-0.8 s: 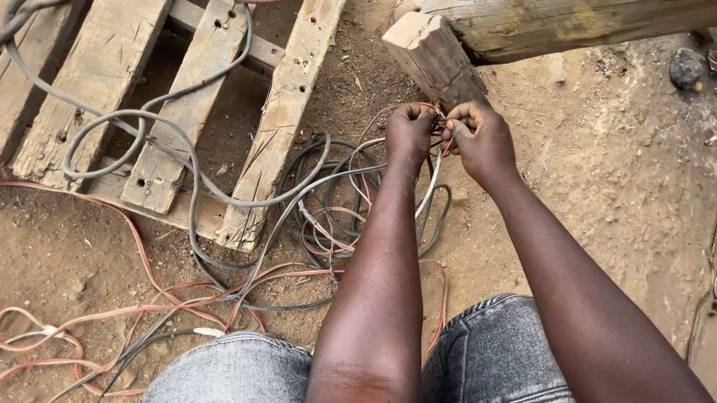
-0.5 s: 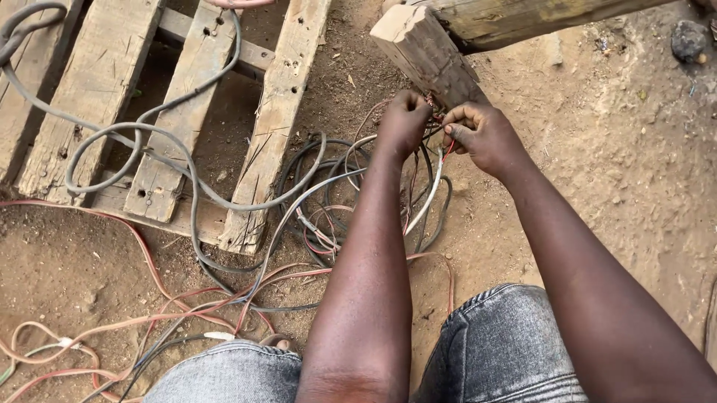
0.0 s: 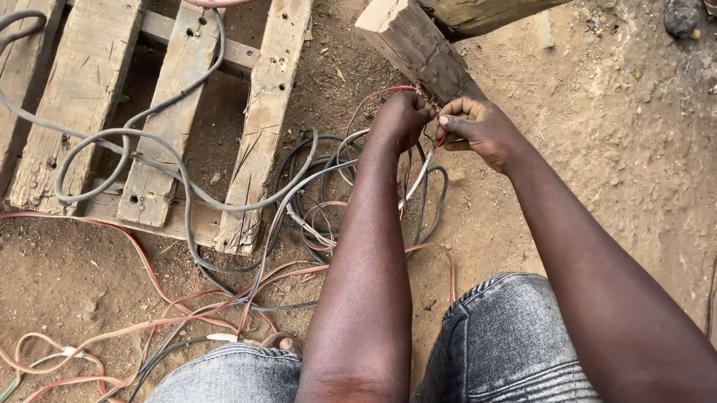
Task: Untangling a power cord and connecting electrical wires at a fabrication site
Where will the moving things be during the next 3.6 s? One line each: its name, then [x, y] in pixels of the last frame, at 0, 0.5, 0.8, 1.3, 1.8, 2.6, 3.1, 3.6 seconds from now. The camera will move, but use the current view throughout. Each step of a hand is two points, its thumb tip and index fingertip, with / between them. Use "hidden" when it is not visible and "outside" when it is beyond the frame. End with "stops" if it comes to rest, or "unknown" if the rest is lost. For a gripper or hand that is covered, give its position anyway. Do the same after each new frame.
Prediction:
left hand: [432, 114]/[432, 116] [427, 100]/[420, 117] [441, 96]/[432, 119] [404, 88]/[405, 106] [416, 93]/[412, 108] [418, 105]/[420, 101] [425, 111]/[425, 111] [430, 126]/[426, 116]
right hand: [438, 120]/[438, 115] [441, 124]/[440, 118] [452, 127]/[449, 126] [459, 129]/[458, 131] [437, 102]/[435, 104] [433, 110]/[430, 109] [432, 113]/[433, 109] [476, 117]/[468, 115]

